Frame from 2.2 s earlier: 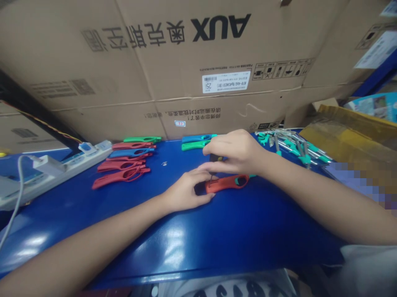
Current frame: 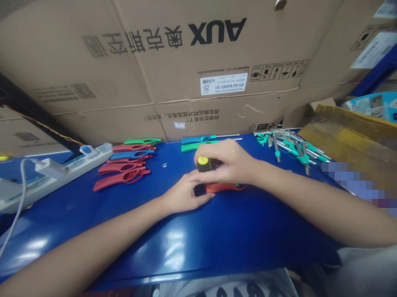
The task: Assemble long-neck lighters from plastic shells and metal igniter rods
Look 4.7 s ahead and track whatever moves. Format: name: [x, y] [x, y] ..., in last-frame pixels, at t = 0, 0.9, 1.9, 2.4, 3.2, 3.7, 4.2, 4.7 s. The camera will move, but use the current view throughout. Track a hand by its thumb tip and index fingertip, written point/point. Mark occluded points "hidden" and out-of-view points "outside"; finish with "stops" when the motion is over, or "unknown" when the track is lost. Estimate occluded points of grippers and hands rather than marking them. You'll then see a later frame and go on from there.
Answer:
black and yellow screwdriver: [204, 164] [222, 139] [230, 138] [235, 135] [237, 138] [228, 153] [230, 143] [230, 145]
red long-neck lighter: [226, 187] [216, 175] [216, 175] [216, 175] [216, 175] [211, 165] [198, 153] [198, 153]
green long-neck lighter: [195, 147] [195, 147] [202, 145] [206, 153] [206, 153] [213, 154] [200, 143] [201, 143]
blue long-neck lighter: [198, 139] [198, 139] [198, 139] [200, 142] [205, 149] [212, 147] [200, 137] [200, 137]
left hand: [212, 195]/[216, 182] [192, 161]/[191, 148] [191, 154]/[190, 147] [188, 147]/[182, 139] [193, 156]/[195, 146] [209, 170]/[211, 153] [195, 154]/[197, 143] [197, 153]/[198, 142]
right hand: [192, 181]/[202, 169] [219, 143]/[218, 140] [229, 142]/[223, 138] [230, 140]/[229, 140] [236, 146]/[228, 138] [228, 165]/[226, 157] [225, 149]/[228, 147] [223, 150]/[227, 147]

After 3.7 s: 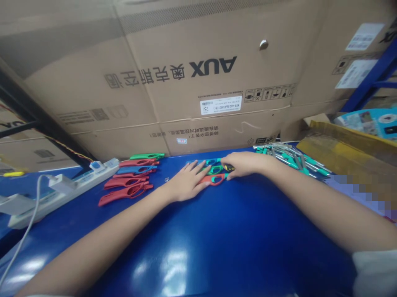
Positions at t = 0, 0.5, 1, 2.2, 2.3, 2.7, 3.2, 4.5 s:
black and yellow screwdriver: [228, 167] [230, 157] [230, 159] [260, 168] [259, 169] hidden hidden [264, 165]
red long-neck lighter: [212, 179] [199, 167] [200, 167] [196, 167] stops
green long-neck lighter: [213, 170] [201, 159] [202, 158] [196, 160] stops
blue long-neck lighter: [212, 163] [201, 153] [201, 152] [195, 154] stops
blue plastic shell half: [135, 170] [135, 170] [135, 170] hidden hidden [214, 200] [213, 200] [221, 193]
blue plastic shell half: hidden hidden hidden hidden hidden [213, 202] [212, 202] [230, 211]
left hand: [210, 184]/[212, 168] [197, 169]/[199, 157] [199, 168]/[199, 156] [141, 170]/[139, 173] [141, 168]/[138, 172] [210, 205]/[206, 206] [203, 212]/[211, 188] [207, 199]/[210, 186]
right hand: [229, 179]/[227, 171] [225, 163]/[228, 161] [224, 164]/[227, 161] [257, 168]/[254, 169] [256, 168]/[253, 167] [261, 167]/[257, 168] [264, 167]/[258, 167] [239, 196]/[247, 198]

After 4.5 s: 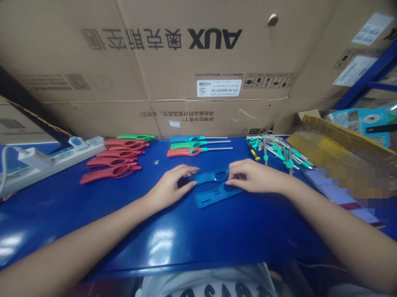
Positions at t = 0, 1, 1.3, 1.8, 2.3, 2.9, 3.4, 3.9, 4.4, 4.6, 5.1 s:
blue plastic shell half: [210, 177] [201, 173] stops
blue plastic shell half: [217, 195] [212, 188] [210, 188] [209, 188] [202, 188] [203, 188] [203, 189] [203, 187] stops
metal igniter rod with wires: hidden hidden hidden hidden [279, 133] [227, 169] [222, 183] [225, 189] [225, 186] stops
left hand: [196, 182]/[200, 170] [192, 189]/[201, 182] [189, 187]/[198, 182] [186, 187]/[197, 182] [178, 184]/[191, 179] [199, 190]/[199, 184] [194, 183]/[190, 183] [195, 183]/[198, 183] [195, 182]/[198, 180] [196, 180]/[197, 179] [196, 181]/[199, 176]
right hand: [227, 181]/[234, 184] [263, 151]/[267, 153] [268, 146]/[272, 151] [282, 151]/[285, 148] [266, 133]/[273, 122] [221, 174]/[221, 170] [221, 185]/[215, 186] [223, 193]/[223, 193] [224, 187]/[221, 186] [225, 184]/[222, 183] [226, 183]/[223, 183]

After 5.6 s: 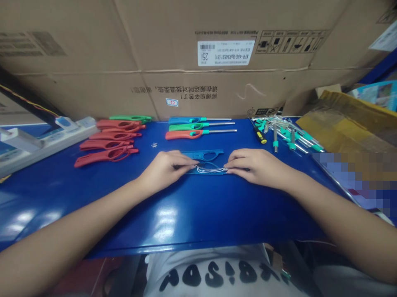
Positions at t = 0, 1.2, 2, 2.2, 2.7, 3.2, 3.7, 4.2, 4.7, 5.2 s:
blue plastic shell half: [203, 169] [203, 169] [204, 174] [205, 177] [205, 178] [204, 178] [204, 178] [204, 178] [204, 179] [208, 181]
metal igniter rod with wires: [229, 170] [226, 172] [229, 175] stops
left hand: [194, 167]/[202, 164] [192, 167]/[198, 164] [198, 171]/[203, 168] [201, 175]/[208, 173] [199, 174]/[207, 172] [201, 172]/[204, 170] [202, 172]/[204, 169] [202, 174]/[204, 172] [202, 177]/[206, 172] [206, 184]/[213, 174]
right hand: [229, 170]/[225, 171] [224, 174]/[219, 174] [223, 180]/[221, 172] [220, 182]/[217, 177] [221, 181]/[220, 179] [221, 180]/[222, 178] [221, 178]/[225, 176] [223, 176]/[223, 175] [222, 181]/[224, 184] [218, 178]/[214, 175]

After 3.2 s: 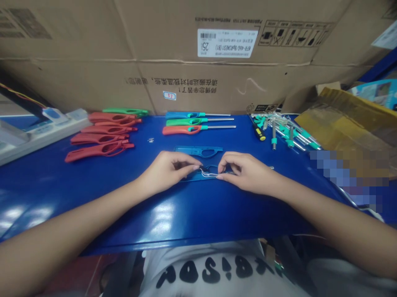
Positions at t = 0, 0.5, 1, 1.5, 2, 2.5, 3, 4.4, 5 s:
left hand: [199, 168]/[202, 166] [200, 168]/[202, 165] [201, 170]/[202, 168] [200, 173]/[204, 168] [204, 181]/[211, 171] [204, 183]/[213, 171] [205, 183]/[212, 175] [199, 182]/[211, 178] [196, 183]/[208, 182]
right hand: [219, 177]/[221, 175] [219, 174]/[223, 173] [221, 172]/[222, 171] [220, 178]/[223, 181] [216, 175]/[212, 172] [217, 173]/[219, 174] [218, 173]/[218, 174] [225, 174]/[224, 174] [223, 178]/[222, 179]

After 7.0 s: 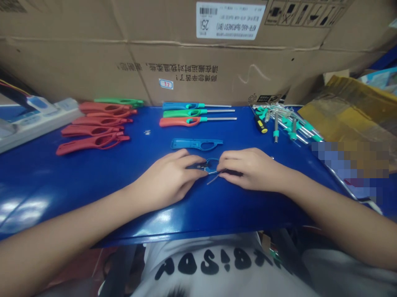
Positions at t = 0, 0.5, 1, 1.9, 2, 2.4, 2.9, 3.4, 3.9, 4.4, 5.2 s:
blue plastic shell half: [207, 167] [206, 167] [206, 167] [207, 165] [207, 166] [206, 164] [204, 165] [203, 165] [202, 165] [200, 168] [199, 169]
metal igniter rod with wires: [226, 171] [226, 171] [226, 171] [240, 163] [240, 163] [239, 164] [238, 164] [236, 164] [233, 161] [230, 164] hidden
small green plastic trigger: hidden hidden hidden hidden hidden hidden [280, 116] [226, 149] [225, 147] [208, 166] [208, 169]
left hand: [198, 176]/[209, 175] [198, 177]/[208, 175] [198, 176]/[208, 173] [195, 175]/[205, 171] [194, 176]/[205, 171] [194, 173]/[203, 170] [193, 171]/[202, 170] [194, 174]/[201, 163] stops
right hand: [223, 174]/[219, 173] [222, 174]/[217, 173] [222, 175]/[218, 174] [265, 123]/[265, 121] [271, 120]/[266, 117] [269, 124]/[264, 118] [273, 117]/[273, 115] [230, 148]/[234, 151] [232, 148]/[233, 150] [217, 166]/[217, 167] [219, 170]/[218, 173]

